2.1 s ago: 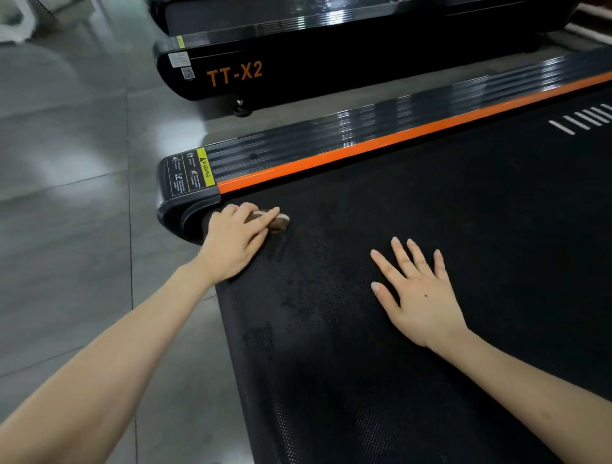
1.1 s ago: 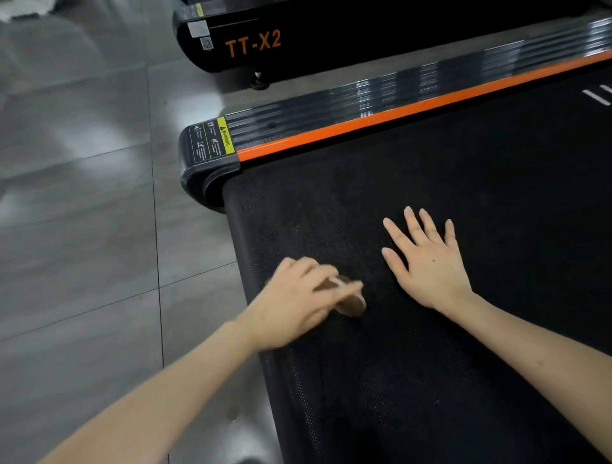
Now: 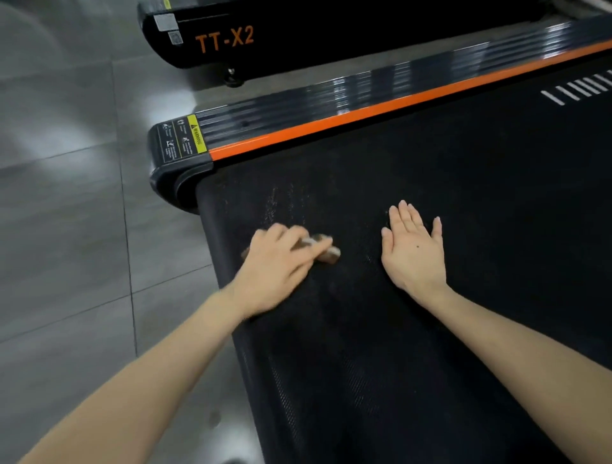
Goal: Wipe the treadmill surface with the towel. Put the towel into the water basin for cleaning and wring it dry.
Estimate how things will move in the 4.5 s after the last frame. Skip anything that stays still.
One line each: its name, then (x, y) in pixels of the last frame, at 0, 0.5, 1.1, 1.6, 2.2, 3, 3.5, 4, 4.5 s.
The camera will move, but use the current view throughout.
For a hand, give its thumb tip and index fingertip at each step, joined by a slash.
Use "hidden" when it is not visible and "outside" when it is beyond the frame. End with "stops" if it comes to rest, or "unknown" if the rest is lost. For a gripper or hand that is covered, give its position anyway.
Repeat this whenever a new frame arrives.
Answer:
brown towel with white trim: (302, 249) (312, 300) (461, 463) outside (307, 360) (275, 286) (244, 223) (314, 439) (150, 415)
left hand: (308, 258)/(325, 238) (316, 308)/(333, 284) outside outside (306, 383)/(329, 347) (283, 296)/(292, 273) (241, 228)/(243, 212) outside/(346, 440) (94, 405)/(134, 368)
right hand: (387, 229)/(395, 207) (448, 330)/(429, 292) (546, 412)/(520, 367) (545, 413)/(521, 369) (392, 353)/(394, 310) (391, 353)/(397, 314) (393, 351)/(399, 314) (398, 365)/(396, 305) (277, 440)/(257, 380)

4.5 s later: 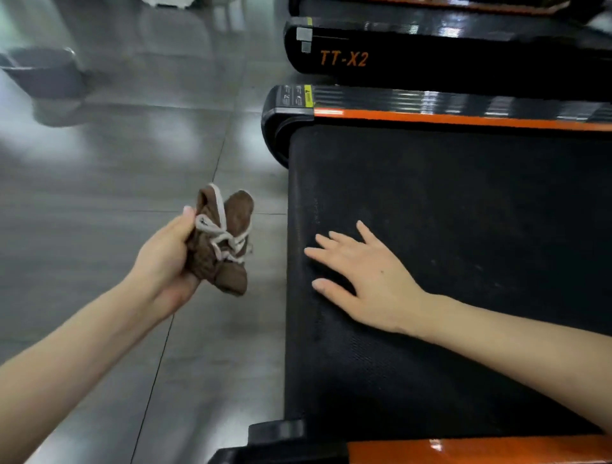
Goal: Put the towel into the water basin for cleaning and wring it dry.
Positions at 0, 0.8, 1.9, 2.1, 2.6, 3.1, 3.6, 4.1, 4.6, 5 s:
brown towel with white trim: (221, 240) (136, 270) hidden hidden outside outside (28, 39) (47, 81) (39, 66) (47, 84)
left hand: (195, 206)/(226, 200) (132, 249)/(127, 240) unknown
right hand: (313, 281)/(305, 253) (297, 301)/(295, 299) unknown

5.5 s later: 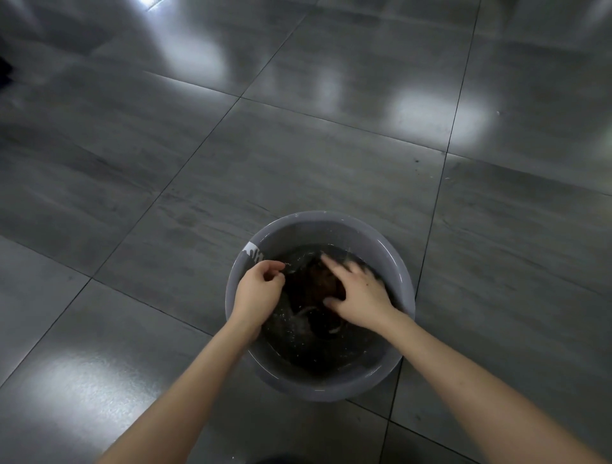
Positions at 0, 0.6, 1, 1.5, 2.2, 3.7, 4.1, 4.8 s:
brown towel with white trim: (316, 292) (310, 309) (314, 307) (308, 301) (324, 290) (328, 282) (333, 266) (324, 282)
left hand: (280, 273)/(285, 262) (293, 249)/(319, 269) (295, 255)/(313, 271) (279, 257)/(284, 258) (314, 234)/(325, 252) (329, 233)/(346, 246) (304, 222)/(323, 262) (301, 246)/(313, 274)
right hand: (323, 297)/(325, 253) (308, 273)/(298, 283) (317, 267)/(316, 284) (333, 303)/(327, 263) (345, 249)/(309, 265) (324, 252)/(302, 253) (352, 238)/(328, 265) (333, 258)/(324, 281)

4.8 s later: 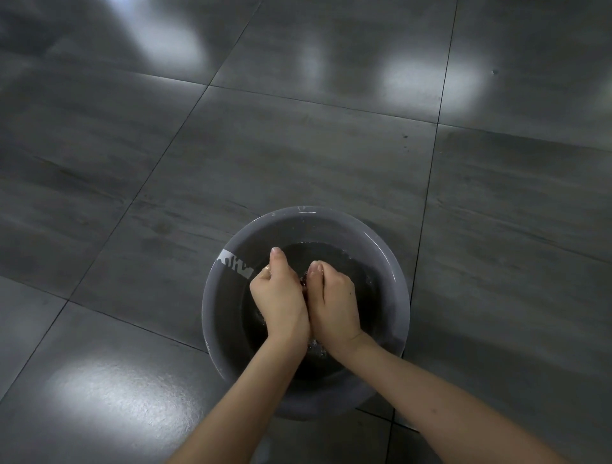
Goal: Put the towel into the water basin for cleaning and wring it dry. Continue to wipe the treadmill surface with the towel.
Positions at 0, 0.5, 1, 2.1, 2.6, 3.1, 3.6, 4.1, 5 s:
brown towel with white trim: (305, 289) (311, 270) (525, 85) hidden hidden hidden hidden hidden hidden
left hand: (277, 250)/(290, 283) (308, 254)/(298, 233) outside/(476, 1) unknown
right hand: (312, 262)/(305, 288) (340, 238)/(313, 243) (600, 79)/outside unknown

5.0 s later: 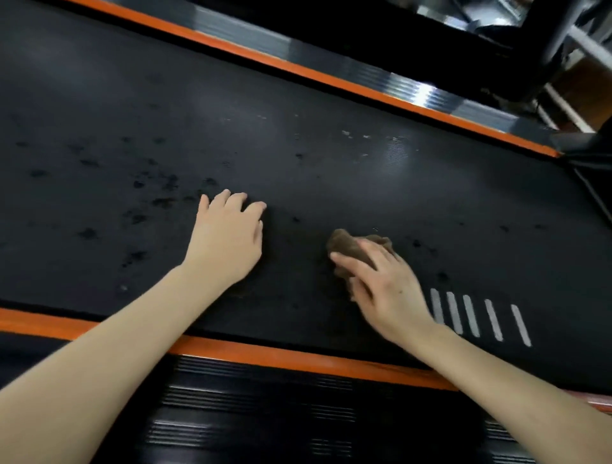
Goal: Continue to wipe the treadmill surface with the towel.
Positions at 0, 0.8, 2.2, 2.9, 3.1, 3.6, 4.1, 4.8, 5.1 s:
brown towel with white trim: (361, 257) outside (546, 213) outside outside outside (608, 335) outside (607, 276)
left hand: (258, 217)/(260, 197) (495, 255)/(492, 234) (512, 227)/(501, 209) (514, 228)/(497, 208) (501, 228)/(497, 207) (537, 279)/(537, 253) (552, 288)/(537, 255) (523, 238)/(519, 215) (516, 216)/(508, 194)
right hand: (353, 275)/(334, 254) outside (551, 221)/(544, 201) outside/(607, 258) (610, 335)/(604, 304) outside/(604, 266) outside/(594, 324) outside/(610, 255) (591, 287)/(575, 268)

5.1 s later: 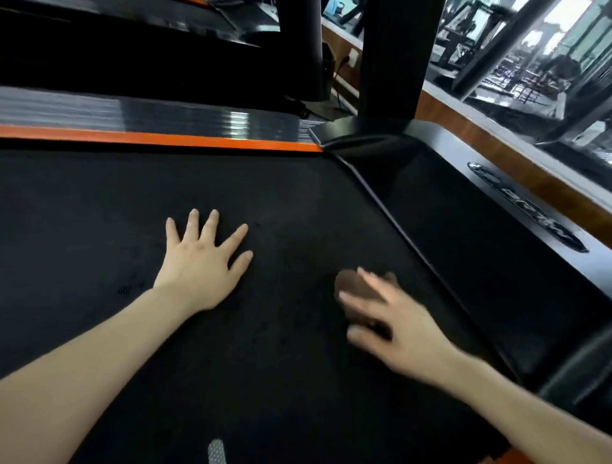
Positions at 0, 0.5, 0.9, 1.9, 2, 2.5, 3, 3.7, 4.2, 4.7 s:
brown towel with white trim: (363, 295) (324, 233) (338, 193) (292, 164) (320, 160) (365, 212) (294, 227) (288, 172) (271, 171) (244, 167)
left hand: (250, 249)/(245, 218) (250, 250)/(245, 220) (261, 220)/(254, 196) (262, 222)/(258, 195) (261, 223)/(257, 195) (261, 223)/(256, 195) (254, 220)/(242, 196) (210, 229)/(204, 203) stops
right hand: (347, 324)/(337, 292) (317, 246)/(310, 233) (328, 203)/(321, 193) (288, 168)/(282, 163) (312, 163)/(308, 159) (361, 221)/(346, 211) (286, 247)/(273, 238) (277, 178)/(271, 168) (238, 159)/(241, 142) (243, 170)/(240, 159)

